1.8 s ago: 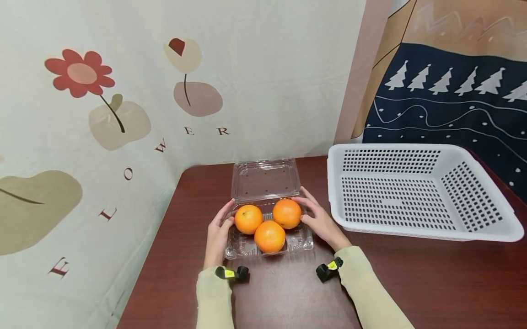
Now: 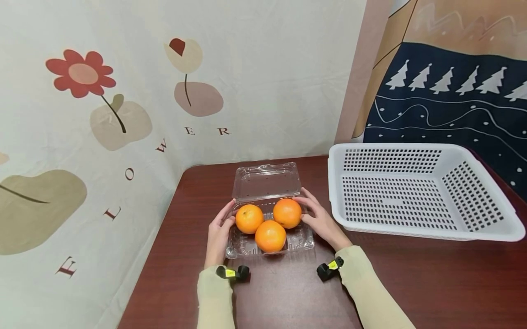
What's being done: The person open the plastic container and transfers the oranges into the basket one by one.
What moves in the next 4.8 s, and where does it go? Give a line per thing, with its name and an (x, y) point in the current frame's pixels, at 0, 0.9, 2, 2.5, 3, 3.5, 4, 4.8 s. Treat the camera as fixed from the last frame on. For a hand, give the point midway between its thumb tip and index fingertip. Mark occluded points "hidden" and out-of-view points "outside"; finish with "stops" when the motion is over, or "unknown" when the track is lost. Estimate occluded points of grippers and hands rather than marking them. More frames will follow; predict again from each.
right hand: (291, 208) (289, 207) (280, 209) (275, 219) (275, 220) (273, 220) stops

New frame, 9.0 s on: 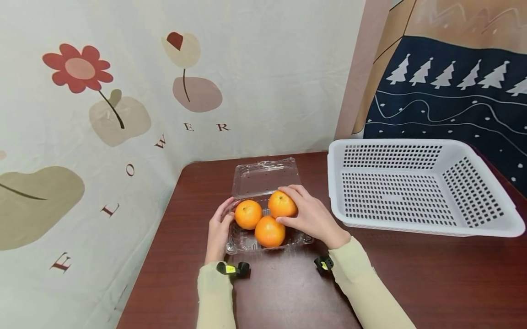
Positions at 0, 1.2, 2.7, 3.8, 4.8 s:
orange: (282, 205) (280, 204) (284, 205) (299, 199) (315, 195)
right hand: (270, 205) (268, 206) (271, 205) (287, 201) (301, 198)

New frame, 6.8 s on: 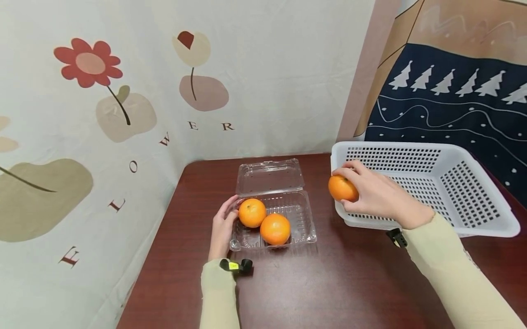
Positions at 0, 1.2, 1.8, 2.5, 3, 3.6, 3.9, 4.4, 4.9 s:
orange: (344, 187) (356, 180) (360, 169) (366, 163) (373, 160) (376, 160) (379, 161) (384, 162) (388, 164)
right hand: (332, 190) (344, 182) (348, 171) (354, 164) (361, 160) (362, 159) (367, 159) (373, 161) (377, 162)

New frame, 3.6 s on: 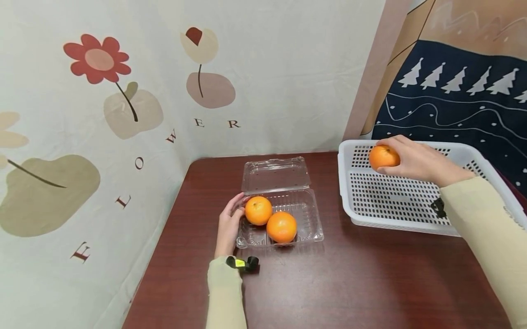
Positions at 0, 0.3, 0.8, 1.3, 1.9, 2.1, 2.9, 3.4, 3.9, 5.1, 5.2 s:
orange: (385, 159) (388, 160) (393, 161) (397, 163) (402, 165) (404, 165) (410, 167) (411, 169) (414, 169) (416, 173) (416, 173)
right hand: (371, 158) (375, 158) (382, 160) (385, 161) (390, 162) (392, 162) (400, 162) (399, 165) (404, 164) (406, 168) (406, 168)

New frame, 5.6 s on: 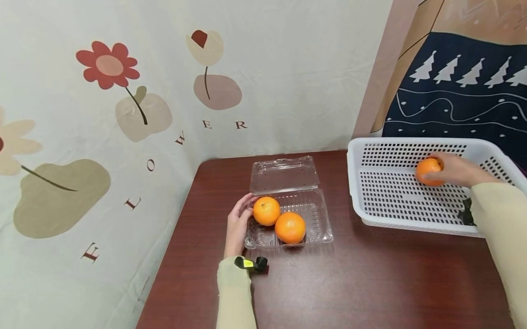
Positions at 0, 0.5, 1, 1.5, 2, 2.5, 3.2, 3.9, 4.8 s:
right hand: (420, 166) (421, 167) (421, 166) (420, 162) (417, 158) (405, 152) (385, 151) (369, 155) (348, 171)

